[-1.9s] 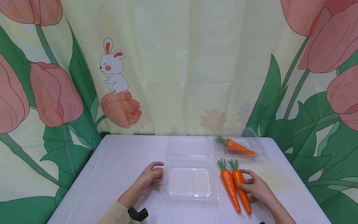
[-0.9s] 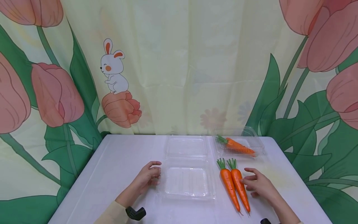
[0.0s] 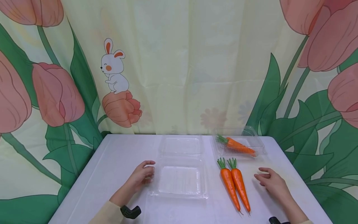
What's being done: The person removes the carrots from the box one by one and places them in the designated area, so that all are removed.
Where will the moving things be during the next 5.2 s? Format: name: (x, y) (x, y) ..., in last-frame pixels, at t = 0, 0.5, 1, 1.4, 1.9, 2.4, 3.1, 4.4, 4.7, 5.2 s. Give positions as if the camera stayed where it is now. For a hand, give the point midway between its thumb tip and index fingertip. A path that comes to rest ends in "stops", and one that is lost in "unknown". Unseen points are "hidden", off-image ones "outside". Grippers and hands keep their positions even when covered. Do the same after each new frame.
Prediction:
clear plastic clamshell box: (180, 169) (176, 169) (178, 168) (178, 168) (176, 167) (169, 167) (161, 167) (145, 166) (141, 165) (139, 165)
clear plastic clamshell box: (239, 143) (239, 143) (239, 143) (239, 143) (238, 142) (235, 143) (224, 143) (201, 144) (196, 145) (194, 145)
orange carrot with green top: (237, 146) (237, 146) (237, 146) (236, 145) (236, 145) (233, 145) (223, 144) (200, 145) (195, 146) (192, 146)
left hand: (156, 167) (151, 164) (178, 170) (203, 179) (207, 185) (201, 183) (193, 182) (173, 179) (168, 177) (175, 165)
right hand: (260, 173) (266, 166) (266, 151) (254, 146) (250, 147) (247, 148) (236, 147) (210, 148) (205, 150) (205, 150)

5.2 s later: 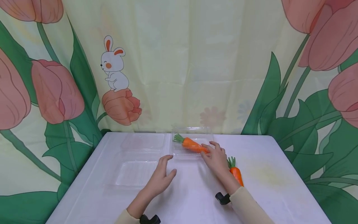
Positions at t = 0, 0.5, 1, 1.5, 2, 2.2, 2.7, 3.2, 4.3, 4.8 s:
clear plastic clamshell box: (193, 144) (193, 144) (193, 144) (191, 147) (191, 150) (191, 151) (190, 154) stops
orange carrot with green top: (191, 145) (192, 145) (192, 145) (190, 149) (190, 152) (190, 153) (190, 156) (189, 159) stops
left hand: (174, 164) (171, 157) (172, 156) (170, 159) (169, 161) (170, 161) (170, 166) (169, 169) stops
right hand: (205, 149) (221, 148) (219, 150) (217, 155) (217, 160) (217, 162) (217, 166) (218, 168) stops

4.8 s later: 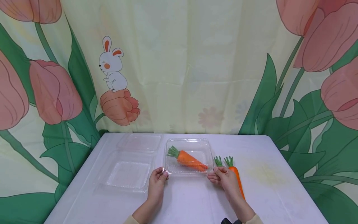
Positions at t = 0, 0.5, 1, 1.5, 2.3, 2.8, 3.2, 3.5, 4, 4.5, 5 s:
clear plastic clamshell box: (189, 156) (189, 157) (189, 158) (187, 161) (189, 165) (189, 165) (190, 166) (190, 165) (190, 165) (190, 163) (189, 161)
orange carrot with green top: (188, 160) (189, 160) (188, 162) (188, 165) (189, 168) (189, 168) (190, 172) stops
left hand: (167, 171) (167, 171) (163, 170) (162, 167) (165, 164) (166, 165) (165, 164) (165, 165) stops
right hand: (217, 169) (217, 170) (216, 171) (216, 174) (219, 179) (220, 175) (221, 164) (219, 159) (221, 146) (221, 140) (218, 138)

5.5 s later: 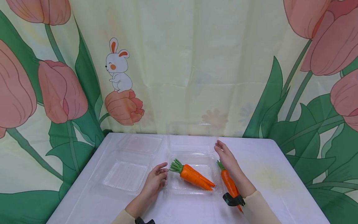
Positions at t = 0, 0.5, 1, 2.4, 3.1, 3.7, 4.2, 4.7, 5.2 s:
right hand: (219, 144) (218, 146) (219, 149) (209, 154) (196, 170) (190, 178) stops

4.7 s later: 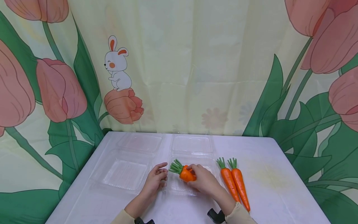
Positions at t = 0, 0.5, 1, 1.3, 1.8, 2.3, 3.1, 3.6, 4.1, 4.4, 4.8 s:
orange carrot with green top: (193, 175) (192, 175) (190, 176) (191, 173) (194, 166) (195, 165) (213, 168) (225, 171) (237, 176) (244, 180) (247, 181)
right hand: (188, 179) (189, 177) (188, 174) (189, 170) (194, 161) (198, 158) (216, 161) (228, 165) (241, 169) (248, 172) (252, 174)

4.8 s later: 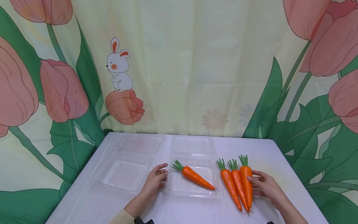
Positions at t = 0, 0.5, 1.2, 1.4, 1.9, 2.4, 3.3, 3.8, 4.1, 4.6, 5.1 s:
right hand: (252, 176) (253, 177) (254, 176) (255, 175) (254, 172) (251, 169) (225, 162) (213, 162) (207, 163) (197, 173) (191, 176)

